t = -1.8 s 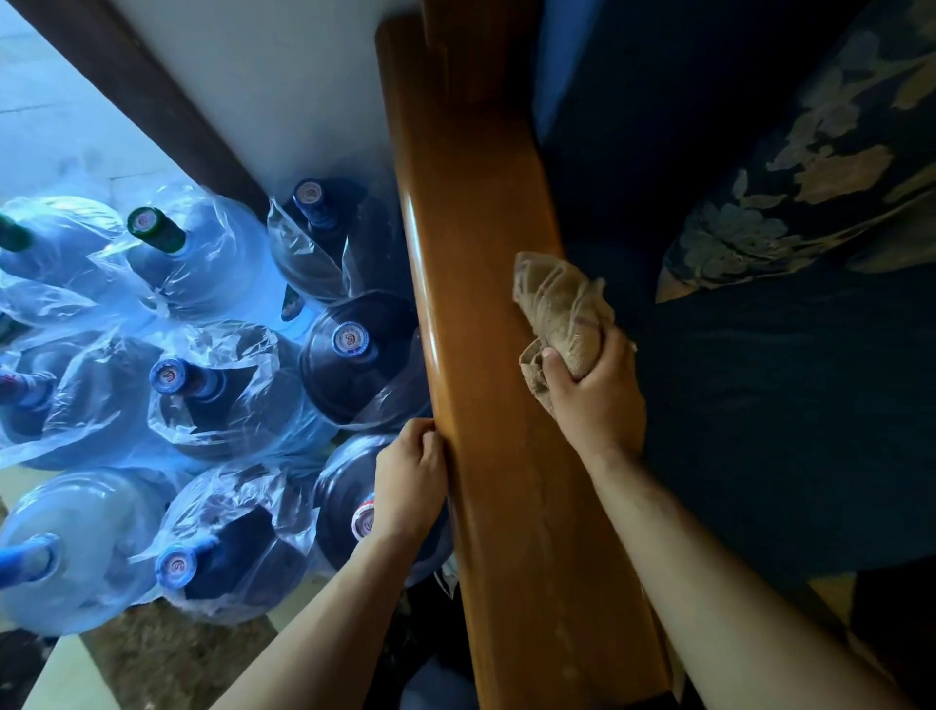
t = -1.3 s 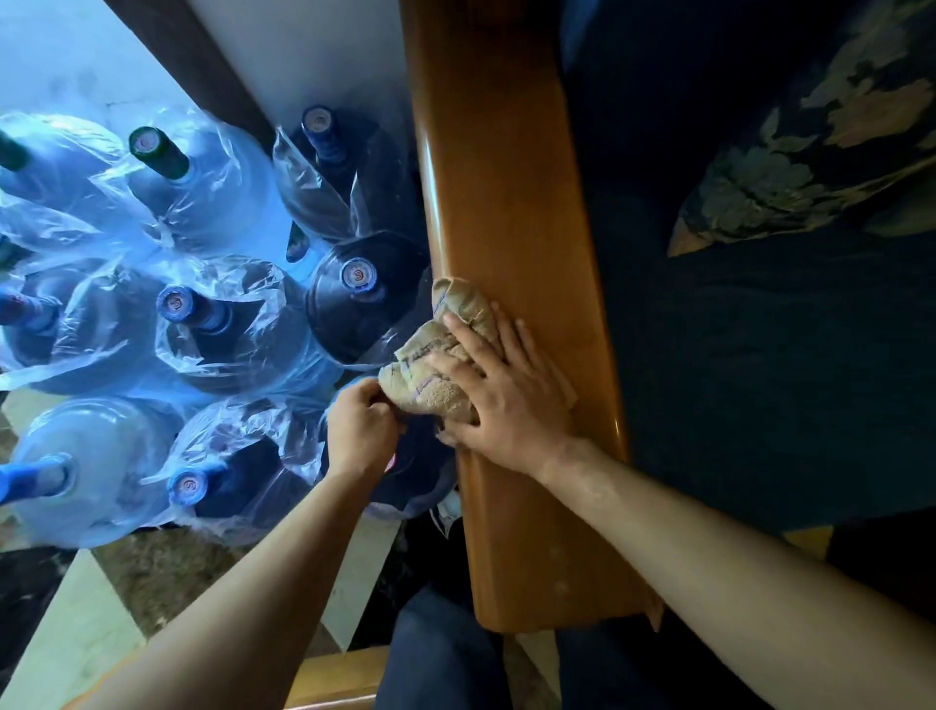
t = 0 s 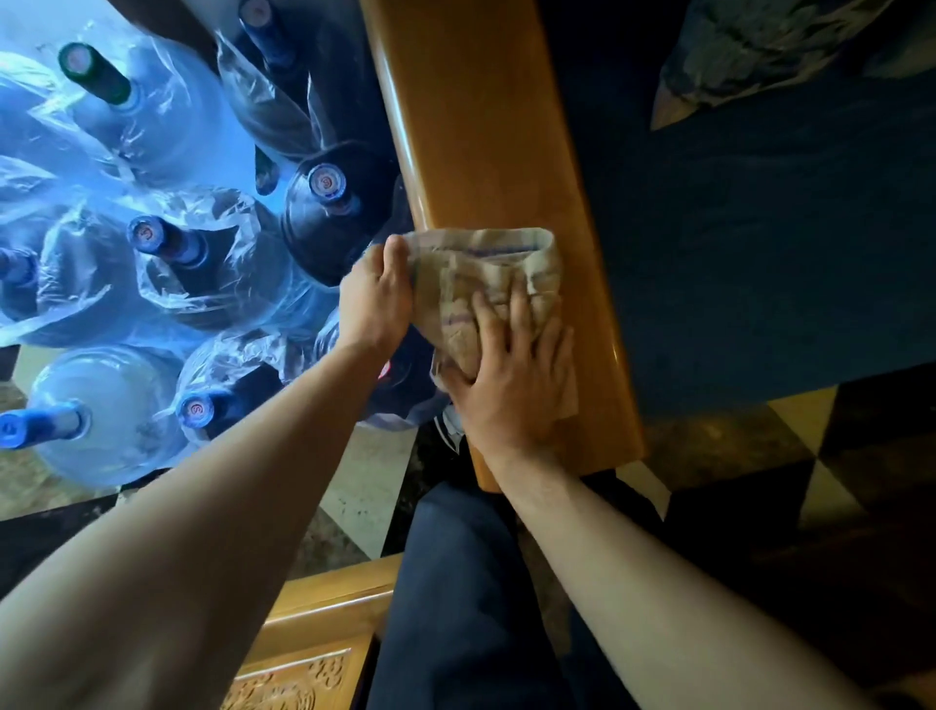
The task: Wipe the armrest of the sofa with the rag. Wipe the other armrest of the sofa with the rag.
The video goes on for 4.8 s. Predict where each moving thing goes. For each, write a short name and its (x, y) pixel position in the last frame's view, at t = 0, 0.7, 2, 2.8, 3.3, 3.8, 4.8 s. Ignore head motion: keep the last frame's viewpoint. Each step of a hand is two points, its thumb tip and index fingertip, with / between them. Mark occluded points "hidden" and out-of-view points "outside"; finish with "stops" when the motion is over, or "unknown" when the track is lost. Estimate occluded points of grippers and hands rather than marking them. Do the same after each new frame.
beige striped rag: (486, 300) (557, 366) outside outside outside outside outside
left hand: (393, 235)/(410, 275) (435, 302)/(431, 314) outside outside outside outside outside
right hand: (441, 360)/(480, 300) (495, 434)/(537, 384) outside outside outside outside outside

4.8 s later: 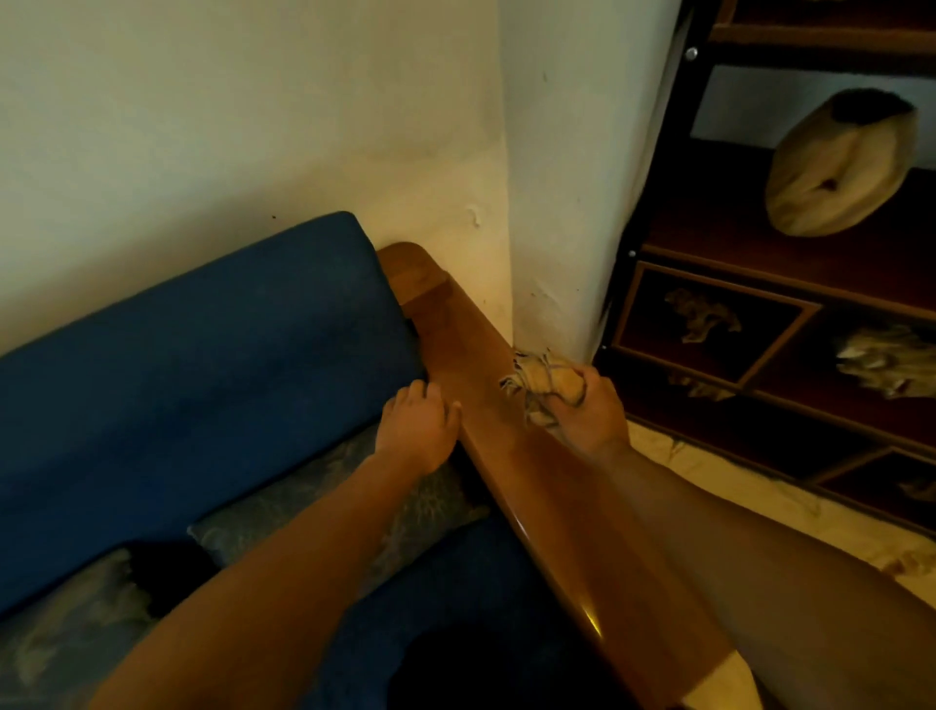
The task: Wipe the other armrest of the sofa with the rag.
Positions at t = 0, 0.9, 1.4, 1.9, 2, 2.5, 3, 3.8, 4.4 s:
beige striped rag: (544, 385) (463, 315) (446, 343) (478, 339) (479, 326) (488, 370) (479, 409) (486, 436) (495, 423)
left hand: (454, 401)/(437, 394) (430, 377)/(425, 402) (437, 388)/(428, 394) (436, 387)/(439, 404) (440, 372)/(441, 386) (452, 372)/(459, 375) (502, 351)/(508, 337) (501, 350)/(509, 343) (521, 383)/(532, 373)
right hand: (537, 395)/(561, 372) (450, 325)/(468, 296) (430, 372)/(430, 329) (468, 352)/(487, 324) (467, 339)/(493, 318) (482, 395)/(501, 358) (463, 443)/(473, 397) (469, 476)/(478, 425) (475, 458)/(503, 414)

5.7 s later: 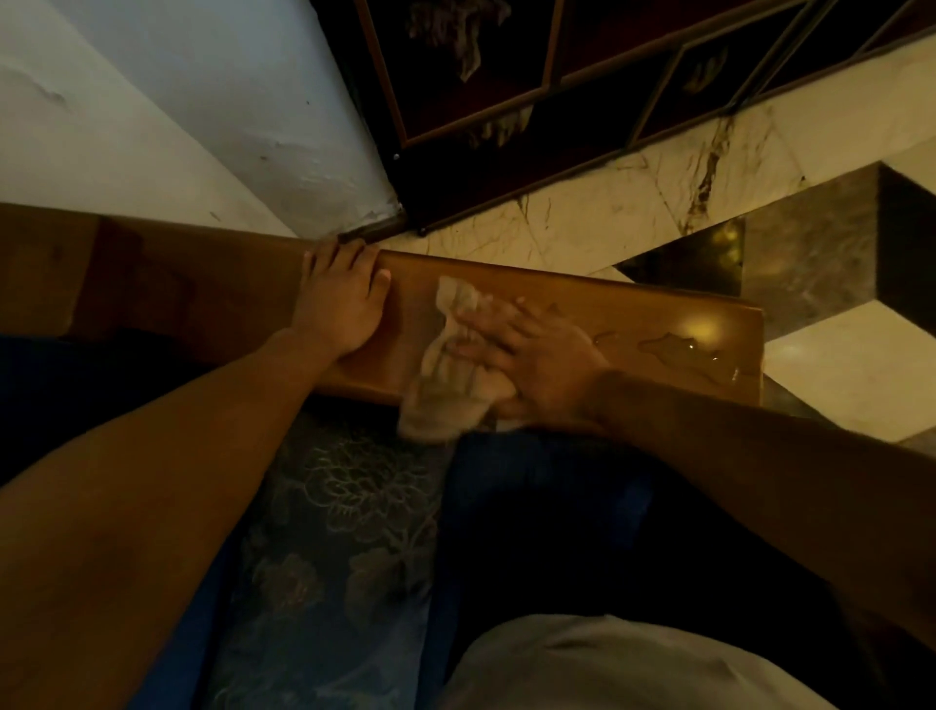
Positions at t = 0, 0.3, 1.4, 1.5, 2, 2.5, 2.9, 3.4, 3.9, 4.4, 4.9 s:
beige striped rag: (456, 369) (481, 241) (541, 381) (606, 354) (580, 294) (696, 323) (686, 271) (714, 340) (586, 325) (602, 272) (406, 262)
left hand: (381, 273)/(373, 245) (394, 267)/(387, 254) (510, 267)/(480, 274) (517, 271)/(482, 273) (514, 276)/(482, 272) (520, 258)/(494, 263) (518, 252)/(499, 265) (572, 263)/(536, 289) (589, 241)/(558, 289) (492, 229)/(483, 245) (337, 311)/(311, 277)
right hand: (485, 393)/(457, 318) (464, 251)/(498, 248) (580, 437)/(572, 357) (623, 415)/(627, 335) (578, 364)/(599, 299) (680, 369)/(736, 304) (707, 266)/(687, 287) (679, 413)/(727, 348) (577, 376)/(606, 301) (580, 263)/(603, 266) (411, 282)/(432, 234)

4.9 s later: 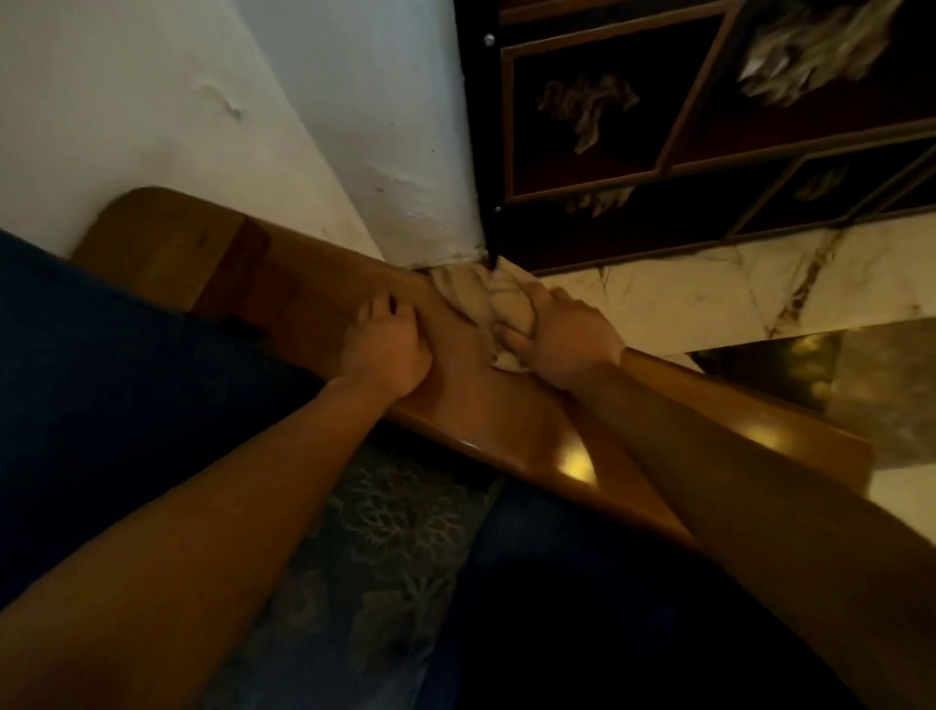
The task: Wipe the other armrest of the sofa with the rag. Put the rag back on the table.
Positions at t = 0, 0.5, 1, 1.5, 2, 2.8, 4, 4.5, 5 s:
beige striped rag: (494, 307) (673, 481) (638, 483) outside outside hidden hidden hidden hidden
left hand: (418, 340)/(401, 303) (538, 377)/(537, 363) (591, 437)/(565, 426) outside outside unknown
right hand: (496, 328)/(524, 286) (656, 562)/(677, 482) (656, 543)/(639, 471) outside outside unknown

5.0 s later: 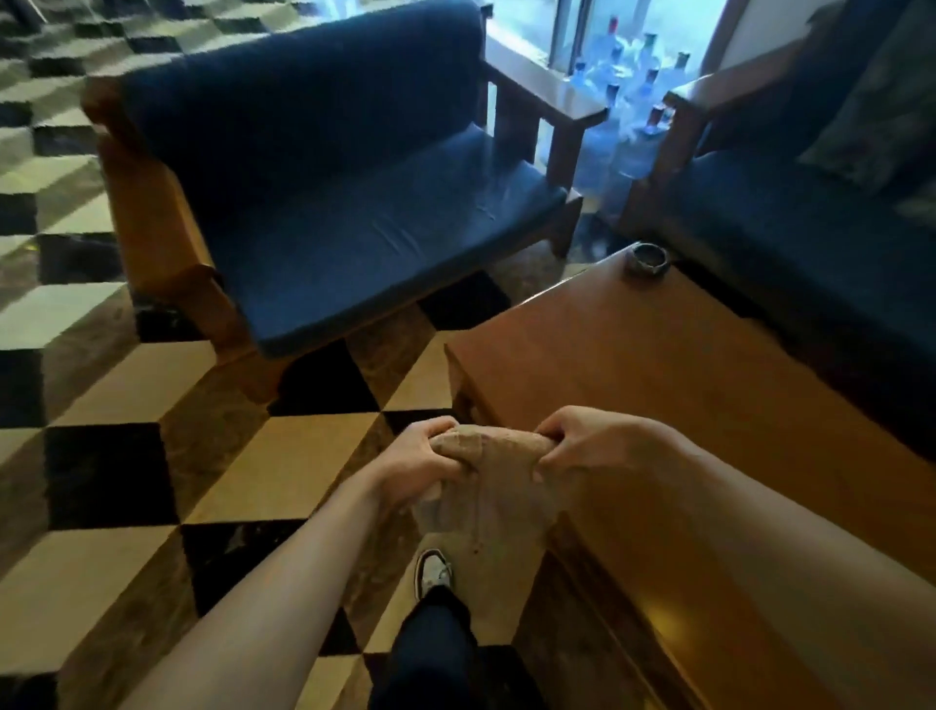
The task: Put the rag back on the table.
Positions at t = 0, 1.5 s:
beige striped rag: (486, 476) (505, 354)
left hand: (469, 481)/(468, 458) (497, 337)/(505, 323)
right hand: (533, 478)/(525, 465) (505, 371)/(541, 378)

